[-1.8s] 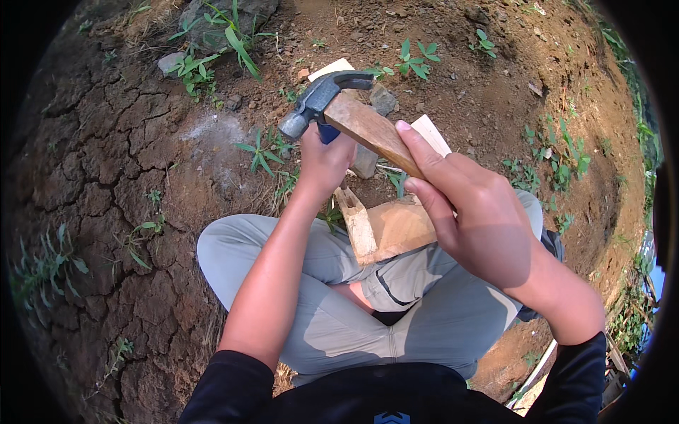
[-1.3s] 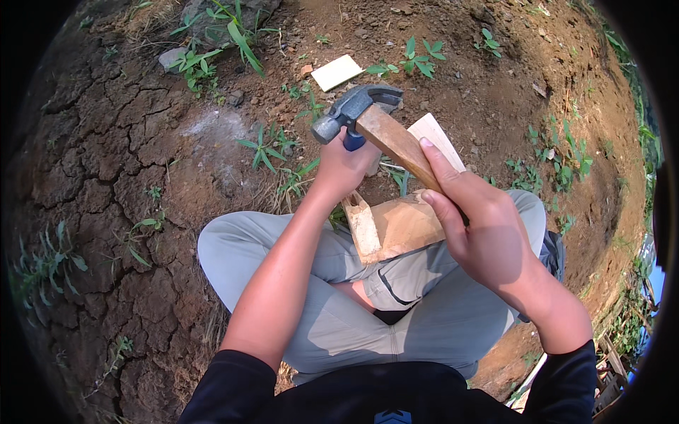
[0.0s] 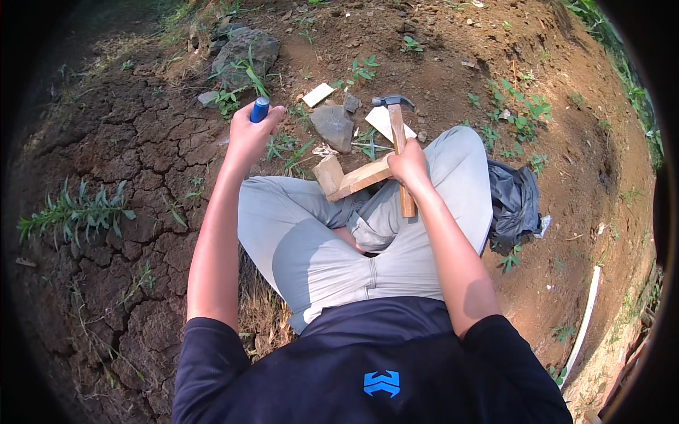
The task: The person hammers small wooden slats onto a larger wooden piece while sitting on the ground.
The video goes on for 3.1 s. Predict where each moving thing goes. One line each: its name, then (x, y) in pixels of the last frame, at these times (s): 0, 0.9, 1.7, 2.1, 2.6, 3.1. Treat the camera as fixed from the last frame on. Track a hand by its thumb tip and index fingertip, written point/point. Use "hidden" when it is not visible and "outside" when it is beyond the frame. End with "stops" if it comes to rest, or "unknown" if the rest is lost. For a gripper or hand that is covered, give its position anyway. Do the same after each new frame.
claw hammer with wooden handle: (400, 143) (332, 76) (345, 75) (334, 75) (362, 61) (567, 172)
blue-handled chisel: (259, 112) (174, 162) (196, 137) (260, 90) (278, 98) (252, 76)
large L-shaped wooden piece: (352, 178) (332, 111) (331, 107) (331, 106) (328, 105) (287, 106)
left hand: (281, 109)/(273, 121) (188, 144)/(190, 157) (216, 128)/(208, 133) (279, 103)/(274, 72) (295, 100)/(289, 91) (275, 83)/(265, 72)
right hand: (392, 157)/(401, 150) (367, 95)/(349, 76) (367, 88)/(354, 74) (363, 85)/(349, 74) (367, 84)/(371, 64) (543, 190)/(549, 179)

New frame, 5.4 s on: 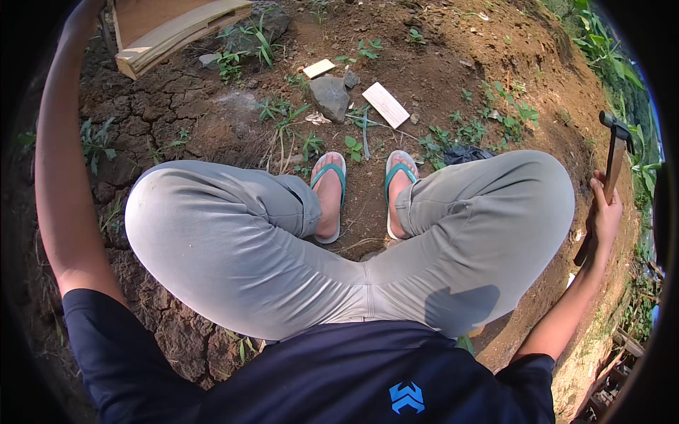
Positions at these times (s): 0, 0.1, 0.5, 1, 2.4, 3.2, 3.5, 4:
claw hammer with wooden handle: (612, 175) (584, 152) (449, 49) (390, 107) (395, 103) (400, 113) (397, 126) (430, 124)
blue-handled chisel: hidden hidden outside (245, 12) (320, 80) (315, 105) (309, 105) (333, 109)
large L-shaped wooden piece: hidden hidden (352, 38) (288, 43) (357, 96) (351, 100) (348, 101) (360, 100)
pinkish flat wooden slat: (386, 105) (386, 105) (386, 105) (377, 106) (388, 115) (388, 115) (389, 118) (410, 113)
right hand: (592, 177)/(595, 170) (569, 160)/(571, 155) (431, 66)/(448, 68) (387, 128)/(397, 110) (376, 111)/(387, 109) (386, 127)/(397, 122) (385, 143)/(397, 137) (419, 135)/(427, 129)

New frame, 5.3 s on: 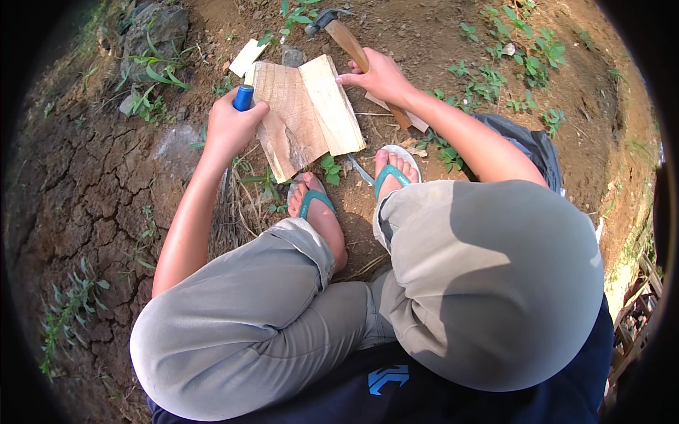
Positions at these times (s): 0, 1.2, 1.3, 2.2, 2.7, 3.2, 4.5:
claw hammer with wooden handle: (359, 57) (329, 55) (338, 54) (345, 76) (323, 99) (343, 70) (344, 69)
blue-handled chisel: (243, 101) (216, 139) (217, 140) (208, 147) (210, 151) (214, 147) (223, 142)
large L-shaped wooden piece: (302, 111) (284, 110) (284, 106) (277, 111) (274, 121) (284, 116) (287, 117)
left hand: (267, 105)/(253, 96) (245, 146)/(237, 129) (248, 144)/(239, 127) (233, 144)/(224, 123) (233, 147)/(224, 127) (241, 145)/(232, 122) (247, 140)/(237, 119)
right hand: (340, 80)/(355, 64) (316, 95)/(329, 61) (323, 98)/(337, 65) (321, 118)/(341, 86) (311, 139)/(327, 99) (319, 114)/(339, 81) (319, 106)/(338, 83)

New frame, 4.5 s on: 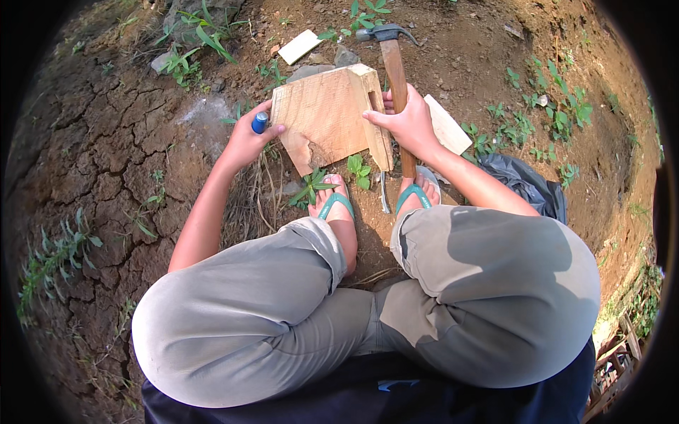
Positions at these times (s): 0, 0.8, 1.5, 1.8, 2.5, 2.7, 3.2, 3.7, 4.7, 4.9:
claw hammer with wooden handle: (398, 85) (493, 70) (480, 79) (479, 79) (477, 78) (478, 78) (476, 80) (476, 88) (413, 95) (408, 92)
blue-handled chisel: (259, 124) (299, 164) (282, 153) (282, 154) (278, 149) (280, 149) (271, 131) (280, 138) stops
large L-shaped wooden piece: (331, 117) (405, 73) (395, 84) (394, 84) (391, 85) (392, 85) (393, 89) (383, 94) (343, 121) (344, 121)
small narrow-leaved green weed: (311, 188) (307, 187) (296, 165) (296, 165) (294, 157) (295, 155) (294, 165) stops
left hand: (285, 128)/(278, 105) (313, 174)/(301, 166) (290, 160)/(285, 157) (289, 161)/(285, 159) (289, 154)/(283, 146) (289, 152)/(285, 143) (286, 127)/(281, 122) (304, 139)/(299, 135) (301, 144)/(285, 146) (300, 144)/(288, 144)
right hand: (366, 114)/(387, 96) (452, 68)/(475, 72) (445, 76)/(470, 74) (444, 76)/(469, 73) (443, 76)/(467, 72) (444, 77)/(467, 72) (440, 80)/(463, 74) (432, 97)/(459, 91) (380, 123)/(403, 104) (379, 121)/(401, 100)

